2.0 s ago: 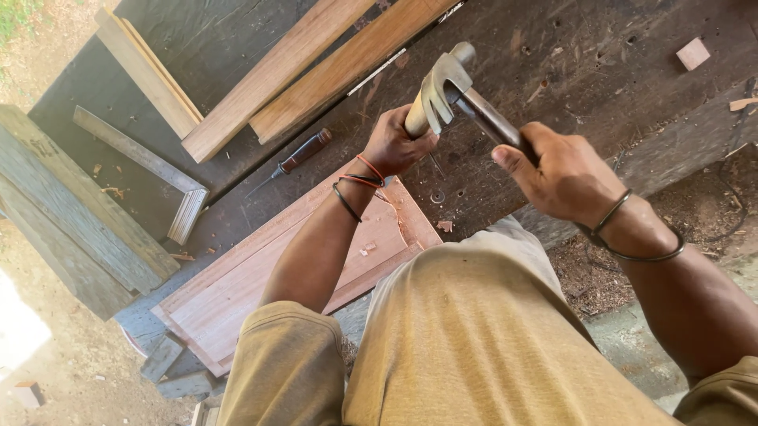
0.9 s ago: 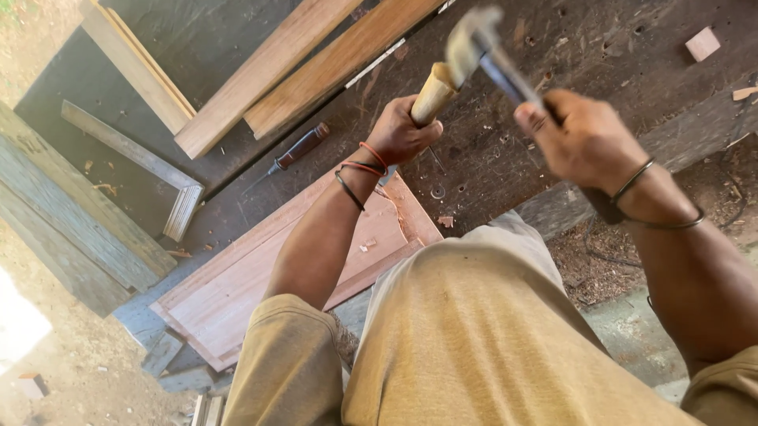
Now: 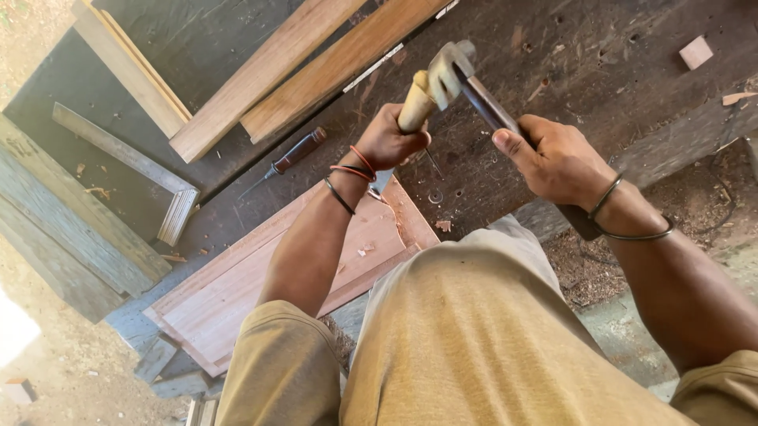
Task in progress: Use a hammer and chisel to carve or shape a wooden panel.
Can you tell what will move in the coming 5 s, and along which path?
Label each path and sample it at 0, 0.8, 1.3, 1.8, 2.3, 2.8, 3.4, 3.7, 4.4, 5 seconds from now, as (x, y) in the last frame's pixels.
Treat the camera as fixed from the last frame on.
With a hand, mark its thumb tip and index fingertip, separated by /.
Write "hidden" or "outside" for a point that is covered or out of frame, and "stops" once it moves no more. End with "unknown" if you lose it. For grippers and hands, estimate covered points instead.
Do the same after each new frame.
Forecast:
claw hammer with dark wooden handle: (490, 109) (545, 106) (547, 98) (540, 108) (545, 97) (542, 97) (524, 117) (536, 117) (556, 119) (550, 120)
chisel with pale wooden handle: (409, 122) (431, 122) (433, 122) (436, 123) (434, 123) (435, 125) (427, 131) (399, 120) (369, 185) (338, 171)
left hand: (429, 134)/(420, 135) (450, 134)/(440, 128) (452, 136)/(447, 128) (452, 135)/(444, 129) (450, 137)/(446, 130) (450, 139)/(443, 133) (455, 136)/(441, 136) (432, 125)/(418, 124) (402, 193)/(374, 171) (363, 171)/(341, 167)
right hand: (497, 132)/(519, 153) (544, 124)/(550, 152) (546, 121)/(549, 144) (540, 126)/(542, 148) (544, 114)/(544, 140) (531, 124)/(535, 151) (525, 136)/(531, 163) (536, 132)/(538, 160) (553, 136)/(554, 162) (546, 138)/(548, 162)

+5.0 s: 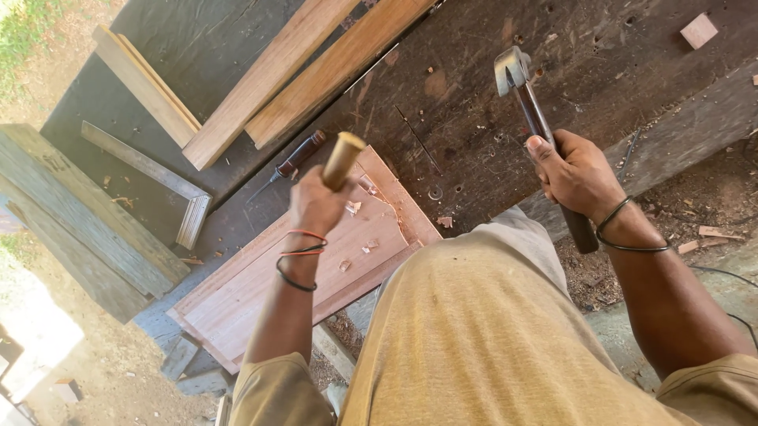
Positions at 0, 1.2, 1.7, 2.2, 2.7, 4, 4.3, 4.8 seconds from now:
claw hammer with dark wooden handle: (535, 121) (532, 108) (501, 128) (498, 131) (526, 158) (497, 159) (523, 152) (494, 171)
chisel with pale wooden handle: (332, 180) (422, 133) (421, 133) (419, 136) (354, 191) (316, 154) (374, 180) (370, 184)
left hand: (356, 179)/(334, 176) (446, 144)/(433, 143) (443, 144)/(432, 142) (442, 147)/(432, 142) (362, 198)/(372, 176) (328, 142)/(335, 144) (398, 195)/(393, 185) (400, 192)/(391, 188)
right hand: (531, 139)/(537, 162) (525, 144)/(543, 150) (507, 157)/(529, 163) (496, 157)/(516, 167) (520, 188)/(532, 190) (469, 216)/(504, 189) (492, 195)/(525, 185) (490, 210)/(514, 192)

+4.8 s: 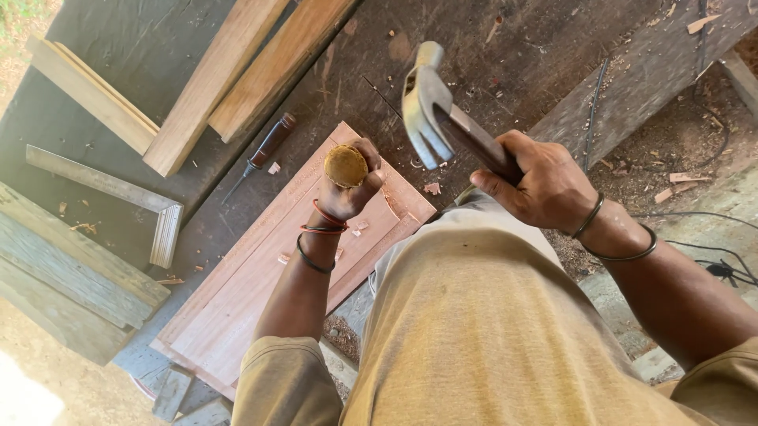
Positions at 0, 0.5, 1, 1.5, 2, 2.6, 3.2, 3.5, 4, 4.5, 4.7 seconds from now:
claw hammer with dark wooden handle: (474, 140) (442, 142) (400, 184) (391, 198) (397, 201) (414, 170) (411, 172) (399, 185) (388, 214) (419, 160) (417, 163)
chisel with pale wooden handle: (348, 173) (345, 178) (344, 178) (342, 178) (346, 180) hidden hidden hidden (336, 186) (322, 174) (323, 175)
left hand: (380, 176)/(371, 173) (378, 183)/(373, 168) (377, 185)/(368, 173) (378, 192)/(369, 186) (376, 195)/(367, 187) (374, 166)/(366, 143) (371, 182)/(360, 153) (369, 188)/(360, 171) (368, 189)/(359, 187) (360, 174)/(358, 161) (366, 178)/(360, 169)
right hand: (475, 180)/(496, 158) (458, 186)/(478, 161) (428, 213)/(446, 179) (421, 223)/(442, 191) (424, 226)/(442, 196) (440, 206)/(459, 171) (439, 206)/(455, 173) (429, 220)/(444, 181) (421, 236)/(437, 196) (442, 195)/(462, 170) (442, 198)/(460, 170)

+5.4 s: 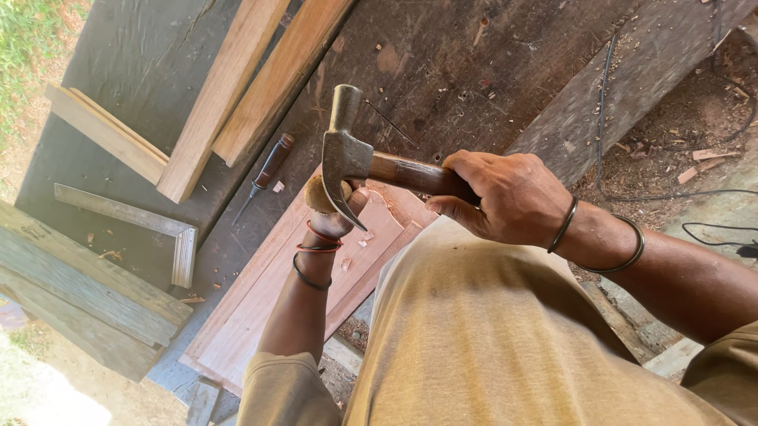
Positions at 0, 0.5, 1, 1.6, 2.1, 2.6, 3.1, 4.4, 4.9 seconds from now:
claw hammer with dark wooden handle: (405, 173) (386, 203) (388, 207) (412, 178) (410, 180) (397, 206) (401, 212) (399, 207) (405, 197)
chisel with pale wooden handle: (322, 195) hidden hidden (323, 185) (324, 191) (351, 186) (342, 183) (349, 185) (302, 170)
left hand: (363, 193)/(356, 182) (366, 205)/(356, 194) (368, 205)/(357, 198) (372, 183)/(366, 165) (376, 190)/(367, 169) (379, 206)/(372, 195) (377, 205)/(368, 194) (373, 199)/(365, 190) (331, 174)/(341, 165)
right hand: (433, 208)/(452, 178) (418, 230)/(433, 198) (418, 233)/(433, 201) (438, 211)/(456, 182) (437, 214)/(454, 185) (428, 233)/(445, 201) (433, 241)/(445, 196) (433, 238)/(446, 199) (436, 231)/(452, 193)

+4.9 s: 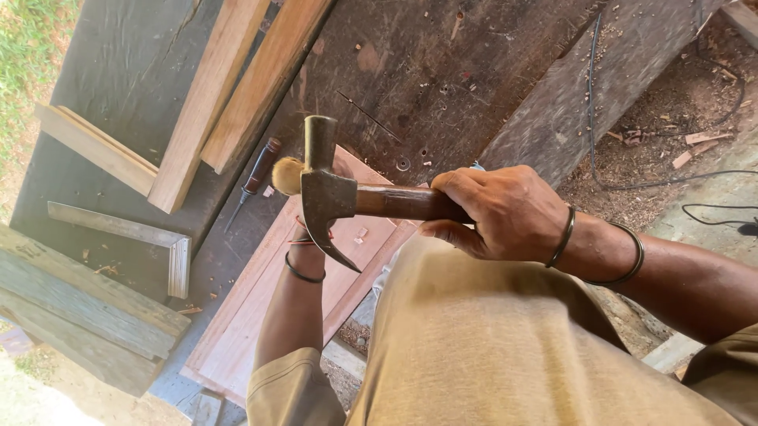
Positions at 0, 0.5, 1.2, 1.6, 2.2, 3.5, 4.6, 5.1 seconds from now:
claw hammer with dark wooden handle: (394, 202) (384, 200) (396, 209) (402, 205) (418, 194) (411, 197) (409, 203) (412, 192)
chisel with pale wooden handle: (294, 179) (298, 180) hidden hidden (331, 191) hidden hidden (321, 194)
left hand: (323, 181)/(332, 172) (351, 189)/(350, 183) (371, 203)/(363, 195) (378, 200)/(368, 194) (380, 196)/(375, 176) (384, 205)/(375, 181) (384, 209)/(374, 194) (370, 189)/(364, 168)
right hand: (427, 235)/(441, 196) (417, 230)/(430, 195) (430, 236)/(443, 202) (430, 234)/(445, 202) (442, 227)/(459, 198) (439, 231)/(455, 198) (436, 231)/(449, 200) (438, 224)/(454, 192)

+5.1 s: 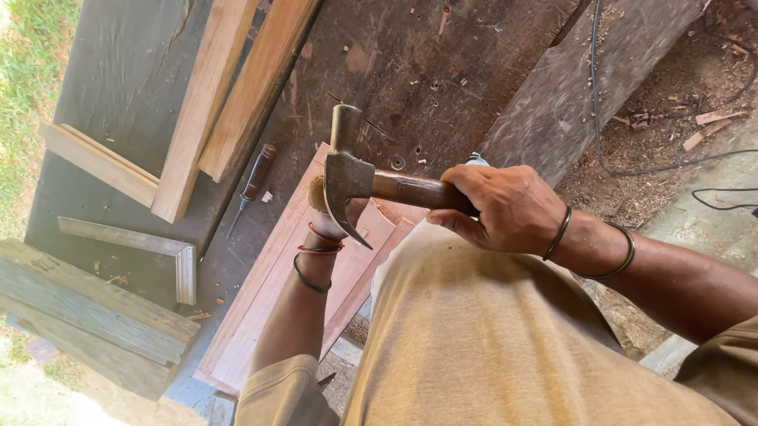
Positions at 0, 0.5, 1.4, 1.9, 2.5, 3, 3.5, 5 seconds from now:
claw hammer with dark wooden handle: (406, 189) (402, 199) (413, 185) (429, 192) (422, 199) (413, 217) (419, 196) (420, 208)
chisel with pale wooden handle: (320, 195) (319, 197) (317, 202) (342, 199) hidden hidden (329, 190) (331, 194)
left hand: (369, 187)/(361, 167) (376, 205)/(357, 171) (356, 193)/(343, 177) (380, 203)/(382, 187) (387, 205)/(378, 177) (383, 212)/(375, 203) (371, 196)/(357, 168) (382, 202)/(375, 190)
right hand: (433, 220)/(448, 188) (432, 230)/(443, 193) (437, 216)/(455, 189) (450, 225)/(464, 193) (447, 233)/(460, 200) (440, 244)/(452, 212) (444, 229)/(457, 194) (445, 236)/(460, 206)

